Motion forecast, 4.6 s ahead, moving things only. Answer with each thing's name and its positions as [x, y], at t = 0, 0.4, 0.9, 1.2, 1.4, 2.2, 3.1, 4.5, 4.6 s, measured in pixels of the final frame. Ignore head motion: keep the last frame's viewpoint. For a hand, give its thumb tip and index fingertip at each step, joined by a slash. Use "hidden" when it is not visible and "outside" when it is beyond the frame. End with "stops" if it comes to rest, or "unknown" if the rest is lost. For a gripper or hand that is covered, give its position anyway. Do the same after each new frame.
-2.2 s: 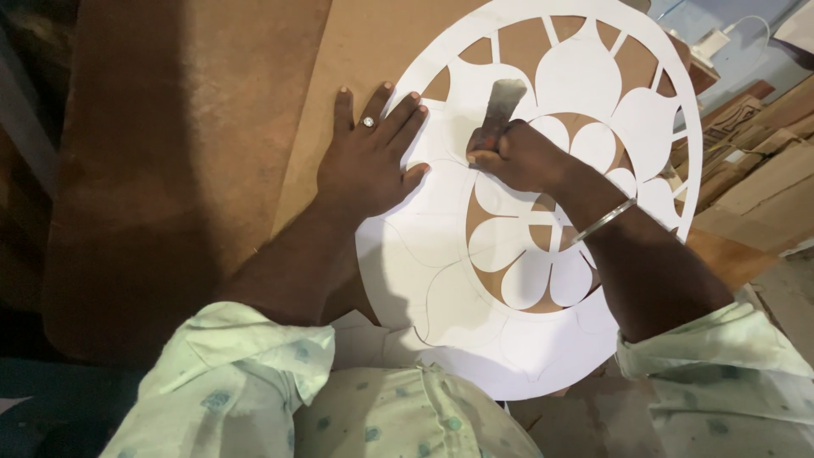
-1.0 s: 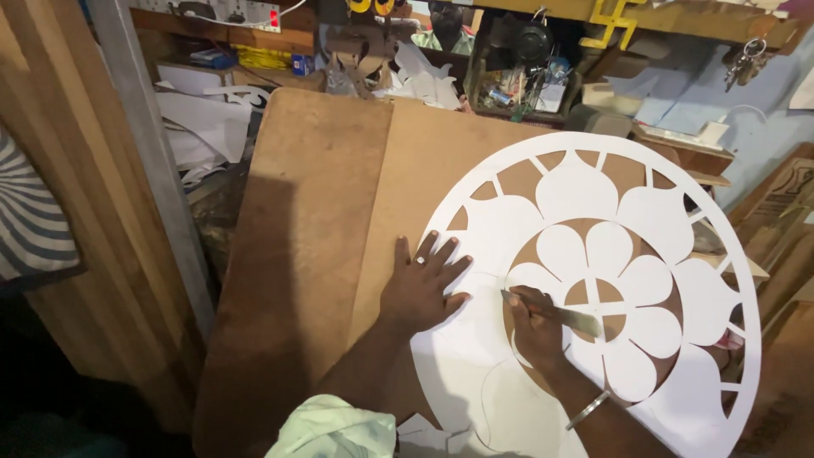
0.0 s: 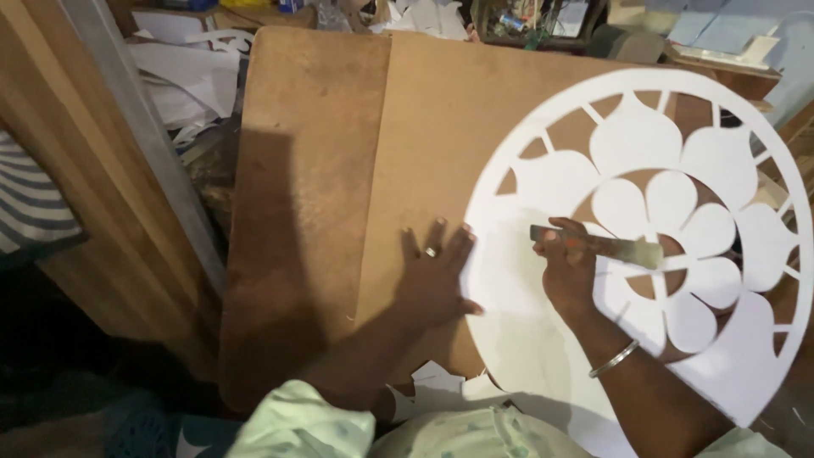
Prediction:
round white floral paper stencil: [640, 261] [668, 282] stops
flat metal cutting knife: [595, 244] [597, 261] stops
left hand: [479, 315]/[468, 235] [513, 332]/[505, 258] [507, 312]/[506, 236] stops
right hand: [548, 232]/[547, 224] [550, 252]/[543, 258] [549, 251]/[547, 246] stops

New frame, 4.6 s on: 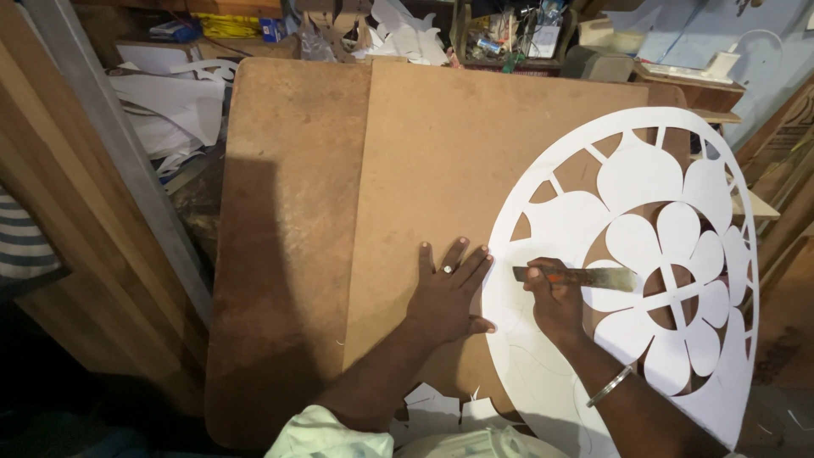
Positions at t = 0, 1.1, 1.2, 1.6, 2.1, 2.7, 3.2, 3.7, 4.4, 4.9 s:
flat metal cutting knife: [572, 276] [573, 263] [573, 256] [571, 252] [570, 250] [566, 246] [565, 247] [563, 248] [561, 255] [559, 262]
right hand: [531, 270]/[527, 267] [531, 260]/[527, 265] [532, 254]/[527, 258] [530, 249]/[526, 256] [530, 250]/[525, 254] [528, 249]/[525, 255] [527, 254]/[522, 257] [527, 257]/[521, 261] [523, 264]/[521, 268] [521, 272]/[519, 276]

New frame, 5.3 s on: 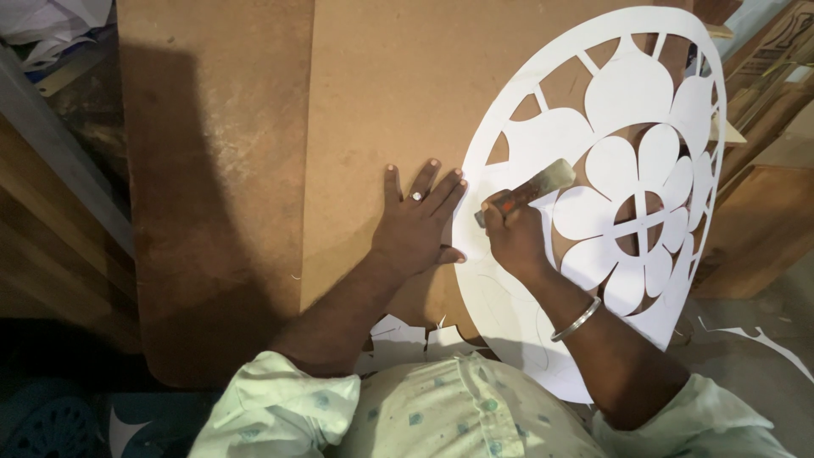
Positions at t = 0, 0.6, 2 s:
flat metal cutting knife: [525, 193] [522, 202] [578, 232]
left hand: [462, 265]/[460, 182] [463, 263]/[461, 181] [481, 201]/[454, 176]
right hand: [487, 206]/[485, 208] [488, 217]/[486, 219] [550, 202]/[548, 185]

